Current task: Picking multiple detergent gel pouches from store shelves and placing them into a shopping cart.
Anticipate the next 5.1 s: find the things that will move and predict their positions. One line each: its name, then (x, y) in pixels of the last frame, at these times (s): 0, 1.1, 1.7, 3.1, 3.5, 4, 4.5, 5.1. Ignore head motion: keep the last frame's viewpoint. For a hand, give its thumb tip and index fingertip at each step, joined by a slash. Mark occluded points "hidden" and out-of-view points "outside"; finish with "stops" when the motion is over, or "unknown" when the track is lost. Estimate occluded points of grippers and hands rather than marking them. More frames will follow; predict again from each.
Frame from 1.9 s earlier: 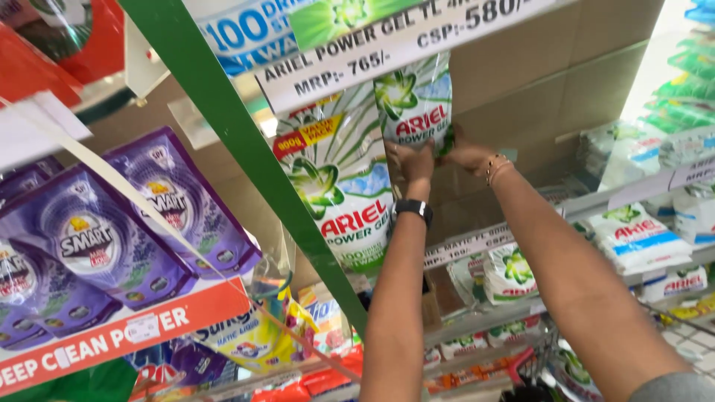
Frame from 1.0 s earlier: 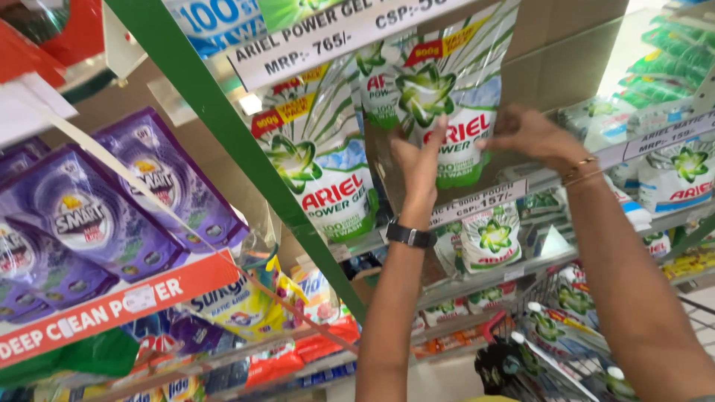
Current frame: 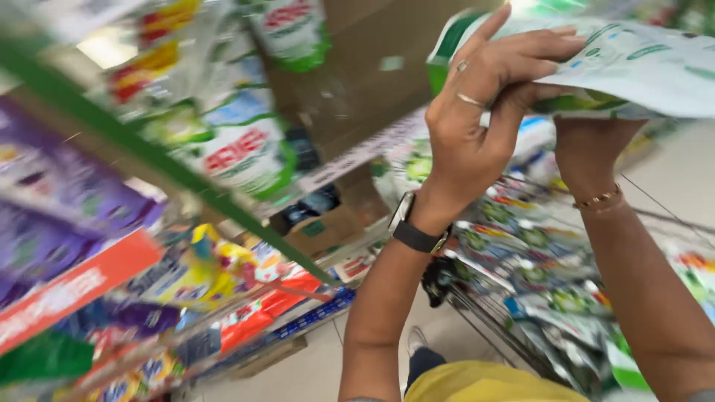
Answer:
Ariel Power Gel pouch: (581, 65) (636, 324) (654, 327) hidden hidden hidden hidden (643, 329)
Ariel Power Gel pouch: (218, 123) (218, 123) (218, 123) (218, 123) (200, 101) (221, 108) (412, 123) (554, 202)
left hand: (532, 73)/(537, 79) (632, 326)/(616, 287) (617, 333)/(609, 294) (239, 163)/(193, 167) (205, 148)/(191, 156) (199, 153)/(195, 149) (300, 122)/(274, 116) (525, 178)/(510, 180)
right hand: (600, 94)/(604, 63) (660, 339)/(693, 346) (631, 326)/(658, 313) (252, 160)/(243, 113) (233, 154)/(238, 95) (253, 176)/(257, 92) (365, 141)/(369, 119) (537, 225)/(626, 217)

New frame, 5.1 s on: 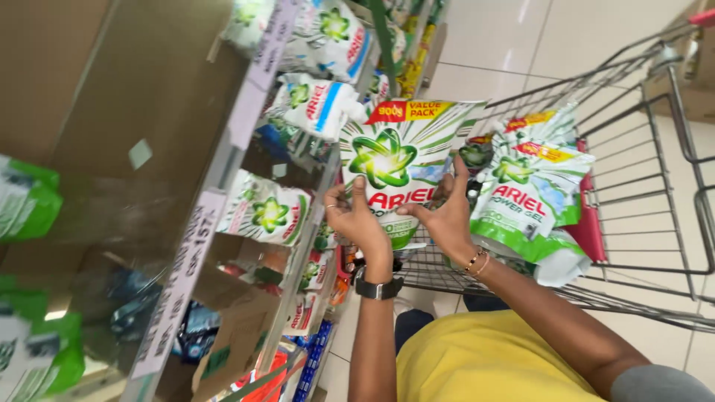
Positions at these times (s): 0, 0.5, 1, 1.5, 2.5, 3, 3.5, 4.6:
Ariel Power Gel pouch: (400, 168) (469, 158) (487, 168) (483, 156) hidden hidden hidden (427, 217)
Ariel Power Gel pouch: (34, 352) (34, 352) (34, 352) (34, 352) outside outside outside (545, 161)
left hand: (357, 178)/(349, 186) (435, 148)/(423, 157) (467, 159)/(450, 138) (427, 163)/(402, 146) outside outside outside (512, 171)/(483, 159)
right hand: (398, 209)/(453, 151) (457, 186)/(514, 153) (469, 191)/(509, 175) (446, 184)/(481, 151) (53, 367)/outside (80, 348)/(42, 298) (77, 368)/(25, 296) (488, 216)/(523, 203)

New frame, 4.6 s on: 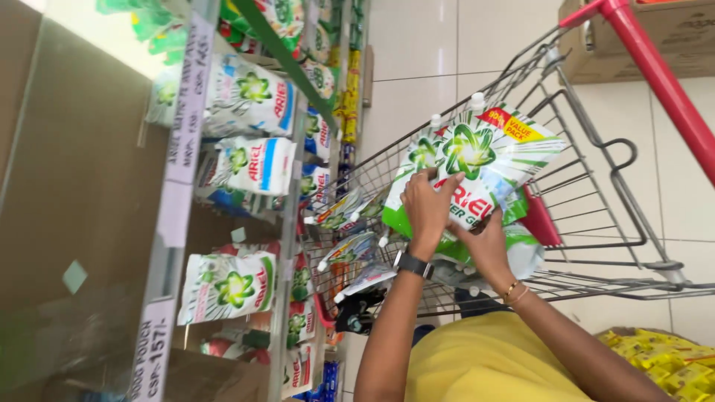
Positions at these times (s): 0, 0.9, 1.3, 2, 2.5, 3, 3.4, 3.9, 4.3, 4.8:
Ariel Power Gel pouch: (483, 168) (464, 226) (464, 226) (464, 226) (464, 226) (464, 226) (464, 226) hidden hidden hidden
Ariel Power Gel pouch: outside outside outside outside outside (35, 352) (258, 206) (483, 175) (480, 185) hidden
left hand: (459, 180)/(432, 174) (337, 219)/(327, 207) outside outside outside outside (160, 306)/(202, 306) (443, 178)/(439, 186) (452, 207)/(440, 199) (254, 311)/(246, 296)
right hand: (449, 227)/(480, 207) (382, 234)/(390, 188) outside outside outside (77, 347)/(44, 347) (308, 192)/(321, 207) (516, 175)/(516, 178) (476, 197)/(487, 174) (284, 299)/(260, 292)

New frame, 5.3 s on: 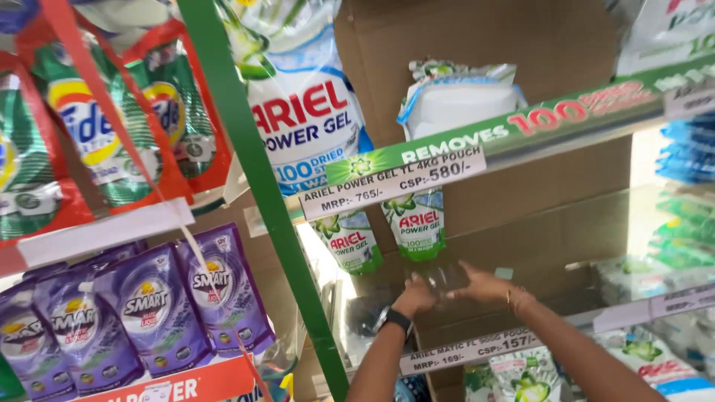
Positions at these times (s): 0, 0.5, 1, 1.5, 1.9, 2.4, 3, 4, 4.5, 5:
Ariel Power Gel pouch: (416, 221) (416, 215) (419, 213) (424, 216) (439, 244) (555, 263) outside outside stops
Ariel Power Gel pouch: (349, 241) (349, 241) (349, 241) (349, 241) (349, 241) (349, 241) (349, 241) (349, 241) (349, 241) (339, 221)
left hand: (445, 297)/(436, 279) (426, 257)/(389, 244) (430, 254)/(397, 243) (433, 265)/(400, 254) (437, 295)/(411, 288) (486, 263)/(474, 271) outside outside (429, 315)/(414, 295) (364, 253)/(342, 264)
right hand: (450, 297)/(460, 261) (444, 270)/(461, 234) (441, 264)/(452, 217) (451, 269)/(449, 243) (468, 304)/(464, 277) (579, 316)/(571, 303) outside outside (482, 352)/(475, 331) (391, 286)/(393, 255)

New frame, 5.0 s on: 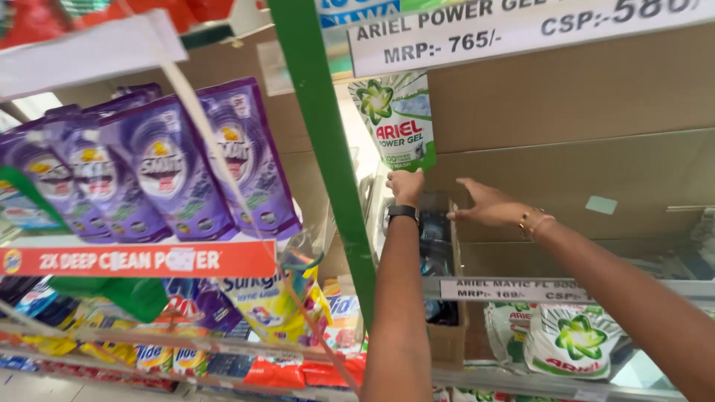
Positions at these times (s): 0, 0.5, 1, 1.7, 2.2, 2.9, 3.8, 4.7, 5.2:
Ariel Power Gel pouch: (397, 123) (401, 118) (414, 120) (501, 182) (503, 215) (563, 298) outside outside outside
left hand: (420, 168)/(390, 176) (409, 157)/(379, 152) (415, 164)/(397, 158) (452, 189)/(452, 196) (461, 235)/(465, 233) (504, 269)/(509, 265) outside outside outside
right hand: (450, 217)/(460, 179) (432, 186)/(438, 141) (436, 171)/(441, 160) (537, 261)/(537, 253) (543, 292)/(552, 299) (594, 340)/(610, 343) outside outside outside

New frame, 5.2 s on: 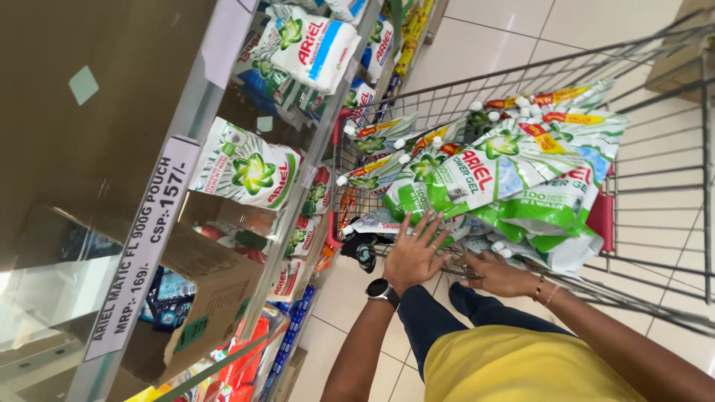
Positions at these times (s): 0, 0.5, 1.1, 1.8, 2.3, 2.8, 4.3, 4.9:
metal shopping cart with red handle: (525, 179) (473, 169) (520, 119) (642, 96) (687, 94) stops
black patterned cloth: (362, 249) (362, 249) (362, 249) (444, 183) (471, 193) (535, 78) outside outside
left hand: (449, 254)/(448, 227) (448, 255)/(447, 226) (451, 181)/(434, 156) (461, 166)/(465, 154) (512, 168)/(519, 163) (574, 116)/(535, 34) outside outside
right hand: (461, 285)/(461, 267) (461, 285)/(462, 265) (489, 223)/(479, 205) (477, 189)/(477, 157) (480, 168)/(478, 152) (581, 49)/outside outside (237, 17)/outside

